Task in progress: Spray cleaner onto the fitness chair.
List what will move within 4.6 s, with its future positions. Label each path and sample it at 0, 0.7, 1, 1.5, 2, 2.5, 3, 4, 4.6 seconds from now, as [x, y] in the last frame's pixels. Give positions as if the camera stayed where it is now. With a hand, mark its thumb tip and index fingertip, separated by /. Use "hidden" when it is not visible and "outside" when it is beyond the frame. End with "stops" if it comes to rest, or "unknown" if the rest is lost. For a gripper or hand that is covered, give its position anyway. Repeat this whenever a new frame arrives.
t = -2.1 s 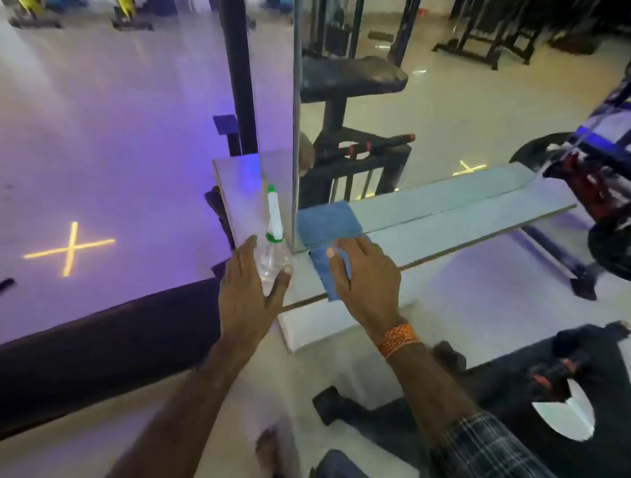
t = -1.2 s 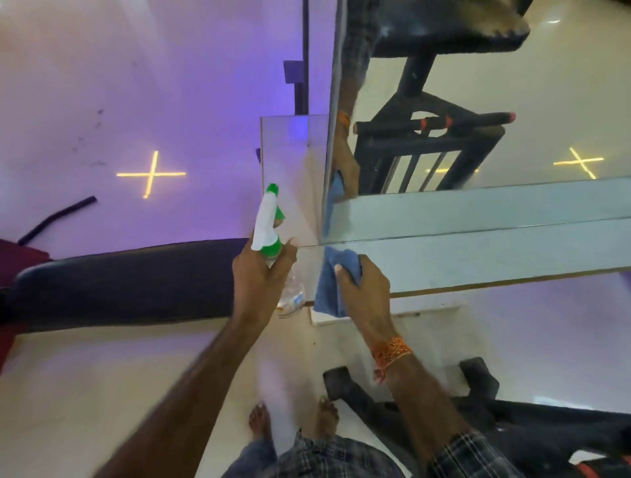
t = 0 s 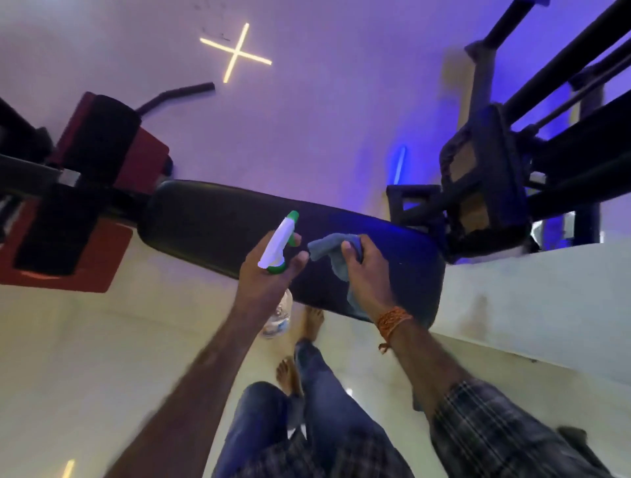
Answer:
clear spray bottle with white and green trigger: [278, 274] [285, 251] [266, 252] [186, 240] [158, 243] [154, 274] [207, 244] [213, 297] [247, 250]
blue cleaning cloth: [341, 262] [321, 244] [320, 246] [326, 243] stops
left hand: [305, 256]/[300, 238] [304, 239]/[299, 237] [284, 239]/[280, 235] [197, 218]/[196, 223] [161, 213]/[164, 221] [156, 244]/[161, 253] [219, 217]/[215, 229] [235, 277]/[229, 284] [267, 238]/[261, 240]
right hand: [346, 243]/[347, 251] [311, 255]/[317, 232] [294, 246]/[302, 223] [208, 230]/[203, 198] [196, 240]/[191, 198] [199, 244]/[198, 212] [246, 244]/[252, 210] [265, 273]/[266, 239] [276, 271]/[287, 235]

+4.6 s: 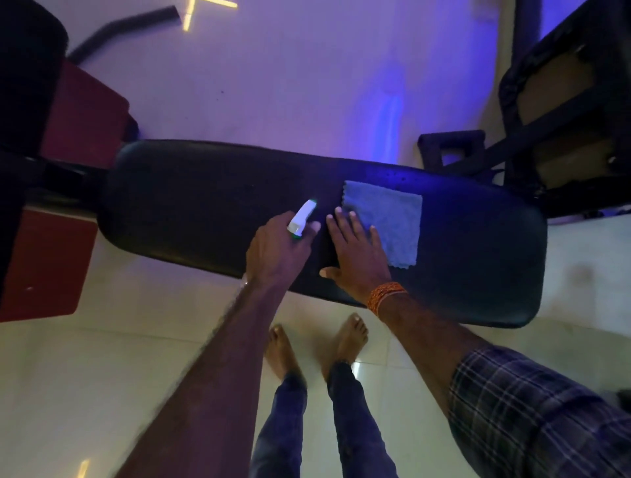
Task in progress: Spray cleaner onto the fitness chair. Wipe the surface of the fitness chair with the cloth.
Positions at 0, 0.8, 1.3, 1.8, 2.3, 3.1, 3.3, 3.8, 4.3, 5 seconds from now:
clear spray bottle with white and green trigger: [284, 242] [316, 237] [373, 199] [384, 209] stops
blue cleaning cloth: [383, 223] [377, 223] [417, 219] [431, 258] [318, 284] [170, 195] [167, 195] [171, 186] [151, 188] [156, 218]
left hand: [315, 220]/[303, 224] [346, 222]/[331, 200] [395, 180]/[384, 163] [403, 224]/[367, 194] [277, 256]/[317, 268] [149, 183]/[118, 152] [175, 176]/[150, 149] [174, 161]/[160, 139] [145, 160]/[116, 151] [148, 198]/[113, 190]
right hand: [323, 267]/[333, 212] [390, 234]/[430, 208] [448, 213]/[455, 207] [459, 241]/[457, 232] [343, 259]/[331, 253] [175, 168]/[176, 147] [189, 182]/[192, 152] [191, 165]/[201, 139] [175, 189]/[179, 158] [168, 194]/[171, 165]

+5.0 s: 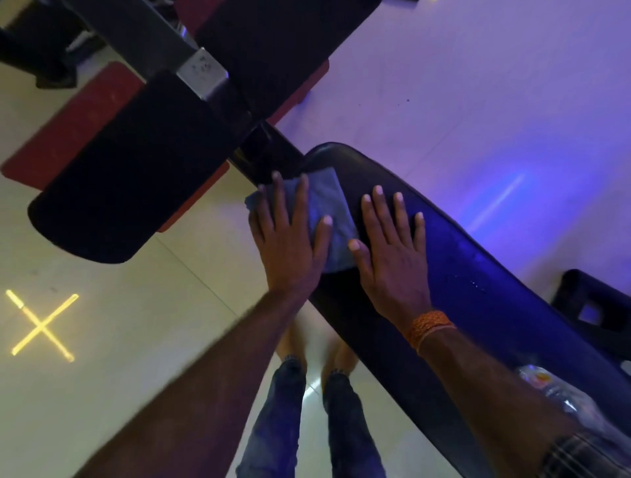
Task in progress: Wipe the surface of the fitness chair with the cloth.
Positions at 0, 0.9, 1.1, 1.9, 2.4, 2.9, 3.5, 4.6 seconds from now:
blue cleaning cloth: [304, 221] [315, 256] [337, 290] [373, 224] [401, 221] [402, 265] [439, 258] [375, 332]
left hand: [324, 214]/[295, 182] [342, 256]/[318, 222] [358, 293]/[345, 254] [398, 231]/[397, 188] [421, 243]/[437, 207] [411, 294]/[439, 265] [452, 282]/[480, 255] [392, 349]/[406, 315]
right hand: [357, 236]/[370, 197] [372, 256]/[372, 218] [384, 269]/[391, 229] [426, 273]/[441, 239] [433, 282]/[461, 261] [444, 304]/[473, 289] [445, 323]/[471, 305] [426, 368]/[447, 334]

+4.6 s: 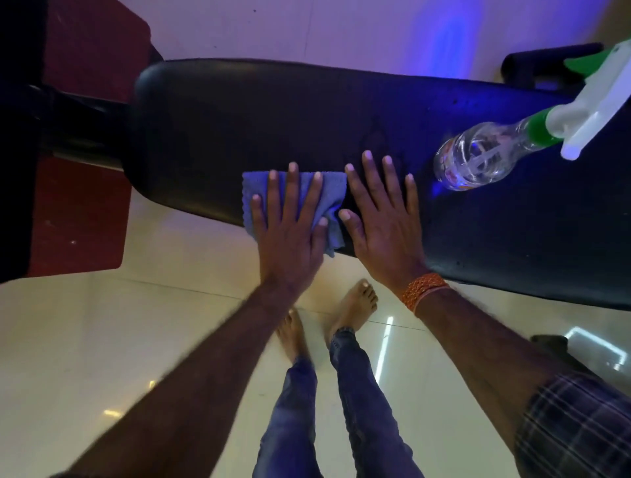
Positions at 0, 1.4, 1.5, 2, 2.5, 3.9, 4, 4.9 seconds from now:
blue cleaning cloth: [295, 211] [337, 130] [336, 150] [365, 126] [406, 111] [357, 207] [371, 188] [399, 233]
left hand: [319, 215]/[311, 177] [370, 141]/[380, 97] [366, 170]/[382, 128] [389, 143]/[416, 108] [432, 127]/[461, 97] [387, 223]/[395, 181] [408, 196]/[412, 154] [432, 239]/[424, 200]
right hand: [346, 206]/[354, 168] [370, 184]/[394, 153] [370, 186]/[394, 158] [368, 186]/[400, 168] [375, 186]/[408, 173] [417, 240]/[431, 205] [421, 241]/[433, 205] [465, 248]/[472, 209]

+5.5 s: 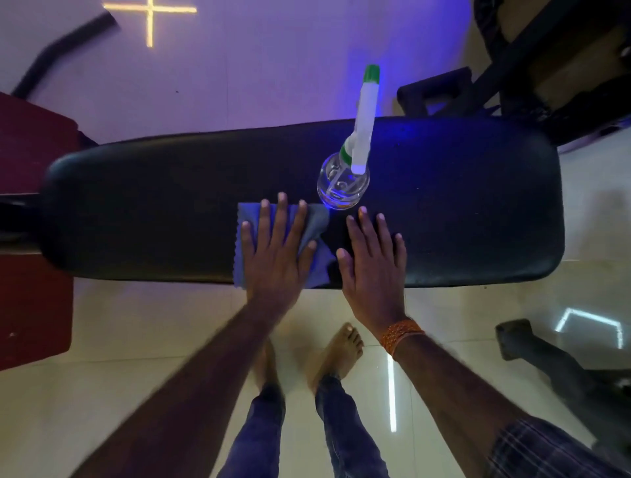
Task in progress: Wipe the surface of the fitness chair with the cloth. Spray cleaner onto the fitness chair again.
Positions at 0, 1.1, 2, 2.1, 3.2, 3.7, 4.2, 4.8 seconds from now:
clear spray bottle with white and green trigger: [349, 160] [360, 152] [555, 276] [558, 283] [437, 302] [416, 319] [402, 294] [382, 283]
blue cleaning cloth: [283, 244] [234, 203] stops
left hand: [305, 239]/[291, 205] [315, 217]/[306, 161] [479, 232]/[482, 160] [480, 231]/[483, 160] [363, 248]/[363, 179] [358, 255]/[340, 191] [343, 263]/[305, 201] [289, 222]/[248, 185]
right hand: [346, 247]/[354, 218] [351, 109]/[387, 91] [576, 197]/[560, 208] [576, 207]/[567, 216] [446, 218]/[436, 238] [406, 245]/[404, 260] [364, 227]/[371, 245] [347, 226]/[350, 236]

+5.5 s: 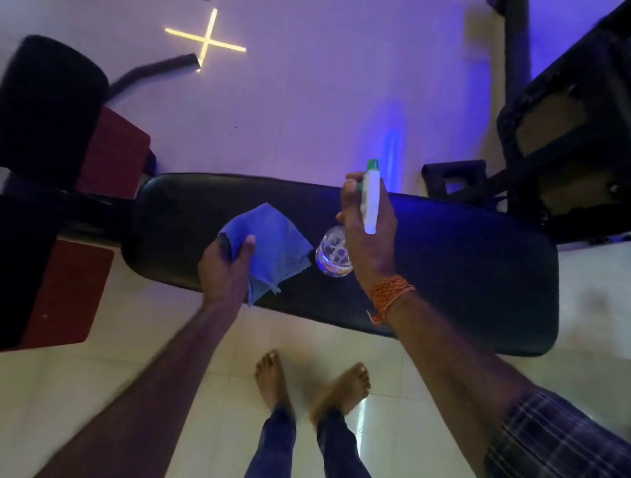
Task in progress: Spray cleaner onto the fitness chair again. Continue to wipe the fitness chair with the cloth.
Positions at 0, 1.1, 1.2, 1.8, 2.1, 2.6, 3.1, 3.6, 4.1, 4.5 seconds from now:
clear spray bottle with white and green trigger: [352, 229] [297, 238] stops
blue cleaning cloth: [264, 250] [324, 313] [341, 304] [499, 276] [519, 259] [513, 251] [510, 246] [523, 300] [530, 305] [527, 316]
left hand: [250, 238]/[244, 244] [313, 298]/[328, 299] [329, 301]/[340, 298] [483, 265]/[486, 244] [512, 243]/[514, 219] [486, 268]/[494, 221] [485, 268]/[488, 217] [497, 272]/[508, 233] [489, 305]/[511, 273] [479, 311]/[507, 284]
right hand: [351, 183]/[350, 186] [359, 283]/[333, 297] [374, 285]/[361, 290] [540, 264]/[537, 260] [550, 236]/[578, 241] [518, 225]/[524, 212] [511, 224]/[512, 208] [514, 286]/[529, 263] [532, 286]/[549, 272] [531, 304]/[553, 297]

